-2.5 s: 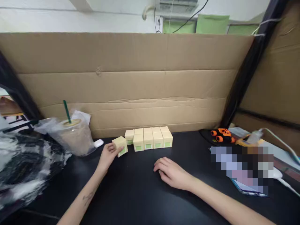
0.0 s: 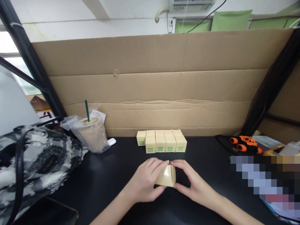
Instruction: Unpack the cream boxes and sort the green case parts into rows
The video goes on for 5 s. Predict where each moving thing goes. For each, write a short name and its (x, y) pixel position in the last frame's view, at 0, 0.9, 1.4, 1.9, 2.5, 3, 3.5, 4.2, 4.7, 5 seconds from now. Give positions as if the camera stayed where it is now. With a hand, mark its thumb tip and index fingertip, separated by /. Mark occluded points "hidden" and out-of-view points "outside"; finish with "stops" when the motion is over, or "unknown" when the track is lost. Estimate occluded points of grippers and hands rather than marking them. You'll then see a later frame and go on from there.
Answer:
cream box with green label: (166, 176) (165, 170) (168, 173) (163, 168) (165, 165) (164, 159) (163, 160) (175, 172) (179, 163) (180, 162)
green case lid: hidden hidden hidden (170, 173) (173, 173) (176, 177) (176, 172) hidden hidden hidden
small yellow loop strap: hidden hidden hidden (173, 179) (175, 179) (177, 179) (179, 178) hidden hidden hidden
left hand: (162, 183)/(171, 163) (160, 175)/(168, 164) (164, 180)/(170, 178) (160, 172)/(168, 171) (163, 175)/(170, 177) (164, 172)/(170, 172) (157, 166)/(166, 157) (175, 165)/(168, 159) (187, 156)/(174, 152) (188, 157)/(177, 152)
right hand: (176, 183)/(171, 166) (180, 184)/(172, 182) (174, 178)/(172, 174) (176, 182)/(175, 185) (178, 180)/(179, 186) (179, 182)/(182, 190) (179, 180)/(182, 190) (178, 163)/(170, 164) (184, 158)/(174, 160) (185, 158)/(175, 158)

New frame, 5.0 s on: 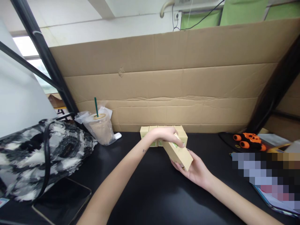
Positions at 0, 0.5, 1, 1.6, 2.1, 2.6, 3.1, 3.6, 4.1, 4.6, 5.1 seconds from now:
cream box with green label: (178, 154) (162, 130) (150, 149) (155, 155) (159, 159) (161, 161) (162, 163) (157, 159) (159, 175) (159, 180) (158, 167)
green case lid: hidden (190, 150) (173, 164) (173, 165) (171, 160) stops
clear plastic case cup: hidden (181, 153) (170, 169) hidden hidden hidden hidden hidden hidden hidden hidden
left hand: (186, 149)/(176, 145) (159, 125)/(158, 124) (148, 149)/(145, 140) (152, 155)/(146, 145) (156, 155)/(154, 157) (158, 156)/(157, 159) (159, 158)/(163, 160) (153, 152)/(161, 155) (163, 163)/(157, 161) (164, 165)/(157, 153) (146, 185)/(164, 176)
right hand: (183, 150)/(175, 151) (183, 148)/(183, 143) (174, 171)/(169, 152) (174, 170)/(171, 163) (174, 175)/(164, 174) (176, 179)/(170, 179) (180, 180)/(174, 184) (179, 176)/(168, 181) (176, 183)/(169, 184) (173, 196)/(161, 188) (177, 185)/(162, 180)

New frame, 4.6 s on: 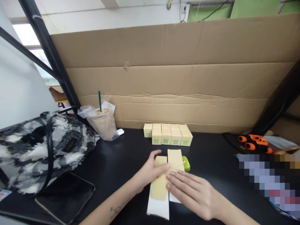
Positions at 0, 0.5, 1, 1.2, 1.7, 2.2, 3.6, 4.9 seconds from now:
cream box with green label: (165, 178) (164, 166) (110, 149) (111, 149) (112, 146) (106, 150) stops
green case lid: (186, 164) (186, 164) (185, 166) (185, 166) (184, 166) (178, 169) (176, 181) (176, 185)
clear plastic case cup: hidden hidden (180, 174) (181, 174) (181, 173) (173, 174) (168, 164) (168, 164)
left hand: (170, 163)/(161, 151) (152, 183)/(171, 175) (105, 168)/(111, 155) (109, 159)/(111, 155) (117, 140)/(114, 143) (178, 188)/(172, 161) (183, 187)/(180, 176) (187, 197)/(181, 174)
right hand: (181, 196)/(167, 187) (185, 185)/(169, 179) (188, 174)/(178, 171) (189, 174)/(178, 171) (188, 170)/(181, 154) (177, 179)/(176, 163) (180, 195)/(169, 182) (189, 197)/(168, 180)

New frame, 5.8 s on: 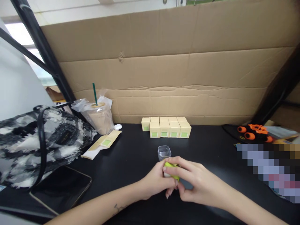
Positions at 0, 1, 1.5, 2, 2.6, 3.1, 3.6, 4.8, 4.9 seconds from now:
green case lid: (172, 171) (194, 167) (189, 169) (173, 150) (180, 144) (179, 158) (177, 161) (177, 169) (177, 170)
clear plastic case cup: (164, 153) (164, 153) (165, 155) (133, 147) (132, 148) stops
white rounded insert: (167, 174) (173, 168) (178, 173) (164, 151) (159, 150) stops
small yellow loop strap: hidden hidden hidden hidden hidden (186, 158) (185, 161) (186, 167) (186, 168)
left hand: (176, 184)/(181, 162) (178, 181)/(173, 165) (175, 165)/(171, 146) (133, 153)/(137, 143) (152, 140)/(150, 128) (177, 160)/(181, 159) (179, 161)/(183, 161) (185, 168)/(178, 170) (186, 170)/(178, 169)
right hand: (185, 184)/(163, 173) (189, 174)/(180, 165) (183, 179)/(181, 170) (164, 155)/(167, 149) (177, 148)/(177, 135) (184, 170)/(176, 154) (183, 161)/(184, 162) (183, 167)/(181, 166) (185, 176)/(177, 160)

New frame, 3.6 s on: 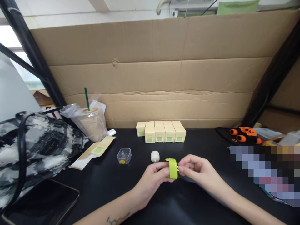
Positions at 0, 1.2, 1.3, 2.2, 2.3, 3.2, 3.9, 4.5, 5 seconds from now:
cream box with green label: (150, 132) (150, 132) (150, 132) (150, 132) (150, 132) (150, 132) (150, 132) (148, 135) (172, 169)
green case lid: (172, 168) (172, 177) (173, 178) (177, 155) stops
small yellow loop strap: (179, 169) (180, 176) (180, 177) (179, 180) (179, 181) (197, 155) (200, 155) stops
left hand: (174, 168)/(178, 167) (181, 176)/(174, 177) (182, 178)/(174, 177) (182, 180)/(174, 181) (182, 181)/(173, 181) (179, 182)/(177, 175) (176, 185)/(177, 182) (173, 184)/(176, 176) (176, 189)/(164, 149)
right hand: (178, 168)/(180, 169) (179, 174)/(177, 174) (180, 185)/(172, 168) (180, 161)/(176, 143) (181, 161)/(178, 142) (194, 149)/(196, 153) (157, 134)/(156, 130) (145, 139)/(144, 132) (183, 177)/(172, 156)

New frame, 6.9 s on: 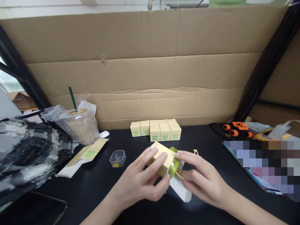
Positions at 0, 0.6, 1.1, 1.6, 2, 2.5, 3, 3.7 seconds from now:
cream box with green label: (162, 160) (160, 157) (165, 157) (169, 156) (170, 154) (180, 176) (169, 179) (155, 151)
clear case with green lid: (174, 167) (172, 170) (181, 177) (187, 172) (183, 180) (178, 189) (174, 199) (189, 160)
left hand: (157, 168)/(168, 174) (157, 171)/(166, 176) (159, 173)/(170, 164) (168, 177)/(178, 170) (162, 157)/(177, 146) (186, 175)/(183, 139) (176, 180)/(174, 157) (152, 161)/(154, 133)
right hand: (185, 173)/(182, 177) (183, 176)/(180, 178) (196, 183)/(183, 174) (198, 177)/(184, 169) (181, 158)/(180, 159) (182, 157)/(171, 166) (176, 162)/(166, 179) (186, 151)/(177, 153)

